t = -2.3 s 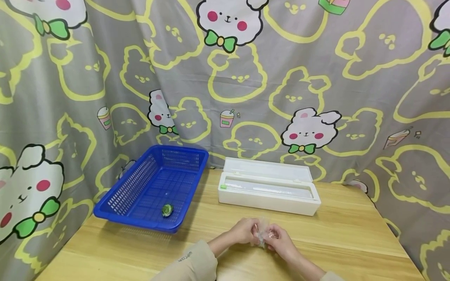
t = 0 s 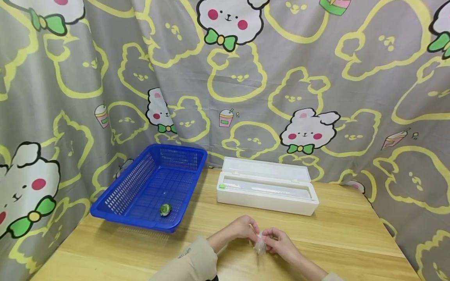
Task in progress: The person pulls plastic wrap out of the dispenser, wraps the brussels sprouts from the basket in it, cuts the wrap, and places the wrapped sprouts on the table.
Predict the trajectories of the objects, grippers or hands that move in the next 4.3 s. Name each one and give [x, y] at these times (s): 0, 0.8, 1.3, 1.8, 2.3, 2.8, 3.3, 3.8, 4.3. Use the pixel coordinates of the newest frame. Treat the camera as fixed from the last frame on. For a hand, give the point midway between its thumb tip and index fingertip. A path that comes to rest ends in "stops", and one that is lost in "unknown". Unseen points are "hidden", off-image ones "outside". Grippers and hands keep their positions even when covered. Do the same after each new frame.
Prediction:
left hand: [258, 241] [260, 243] [258, 244] [259, 242] [256, 240] [259, 244] [259, 245] [261, 252] [258, 260]
right hand: [263, 240] [264, 241] [261, 242] [261, 242] [262, 241] [264, 235] [261, 248] [261, 248] [258, 256]

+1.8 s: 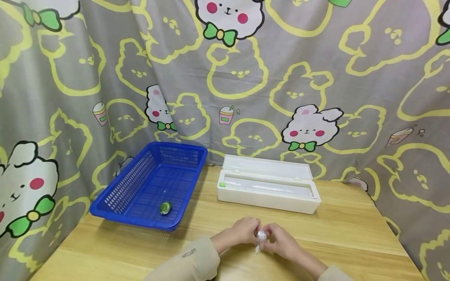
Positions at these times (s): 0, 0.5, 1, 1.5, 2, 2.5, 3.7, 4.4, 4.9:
brussels sprout in plastic wrap: [261, 237] [262, 236] [263, 239] [264, 241] [262, 247] [262, 250] [261, 253] [258, 246] [259, 246]
left hand: [260, 241] [257, 240] [260, 243] [260, 245] [262, 251] [259, 259] [258, 257] [257, 254] [257, 252]
right hand: [262, 242] [263, 240] [265, 235] [262, 247] [262, 247] [258, 255] [259, 258] [259, 252] [258, 251]

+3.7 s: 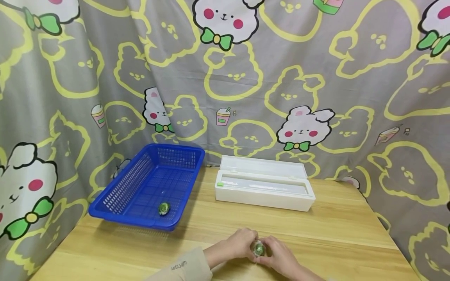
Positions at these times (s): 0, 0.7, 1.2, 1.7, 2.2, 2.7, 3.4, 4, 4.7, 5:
brussels sprout in plastic wrap: [259, 249] [256, 243] [257, 243] [256, 244] [255, 244] [271, 242] [308, 229] [318, 218] stops
left hand: [256, 254] [254, 251] [255, 249] [247, 243] [234, 238] [226, 234] [228, 232] [228, 231] [227, 207] [228, 195]
right hand: [257, 254] [256, 249] [256, 248] [254, 247] [252, 249] [270, 247] [307, 233] [318, 222] [322, 220] [325, 214]

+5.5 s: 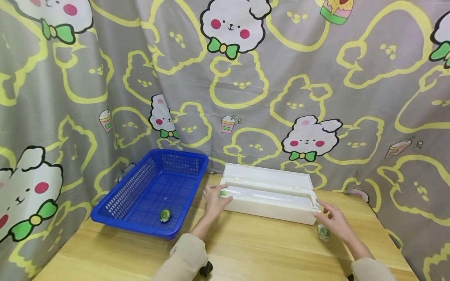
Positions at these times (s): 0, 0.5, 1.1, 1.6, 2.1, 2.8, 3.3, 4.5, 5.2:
clear plastic wrap sheet: hidden hidden [266, 195] [267, 192] [267, 190] [268, 189] [267, 190] [269, 187] [270, 184]
left hand: [230, 193] [231, 192] [233, 193] [233, 193] [231, 189] [231, 181] [233, 187] [231, 176] [230, 169]
right hand: [318, 207] [305, 201] [305, 196] [306, 194] [308, 192] [309, 192] [308, 192] [313, 186] [316, 181]

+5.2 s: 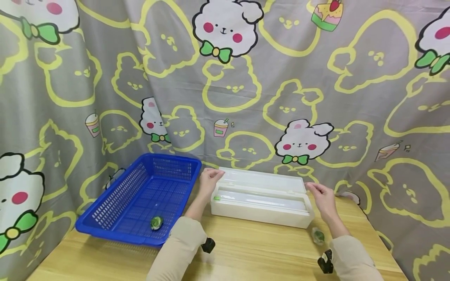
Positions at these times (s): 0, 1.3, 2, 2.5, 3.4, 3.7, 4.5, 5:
clear plastic wrap sheet: [264, 188] [267, 182] [268, 180] [270, 181] [274, 180] [275, 181] [275, 201] [271, 224]
left hand: [224, 173] [224, 163] [223, 158] [223, 156] [224, 153] [225, 153] [220, 190] [218, 233]
right hand: [309, 185] [320, 173] [326, 166] [331, 164] [341, 162] [345, 162] [351, 197] [346, 235]

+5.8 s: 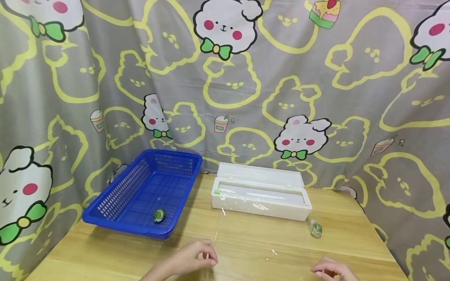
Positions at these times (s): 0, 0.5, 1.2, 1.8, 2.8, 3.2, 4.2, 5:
clear plastic wrap sheet: [262, 237] [259, 245] stops
left hand: [216, 267] [218, 276] [218, 260] [214, 260] [214, 244] [196, 220] [169, 208] [169, 208]
right hand: [315, 274] outside [305, 280] [308, 275] stops

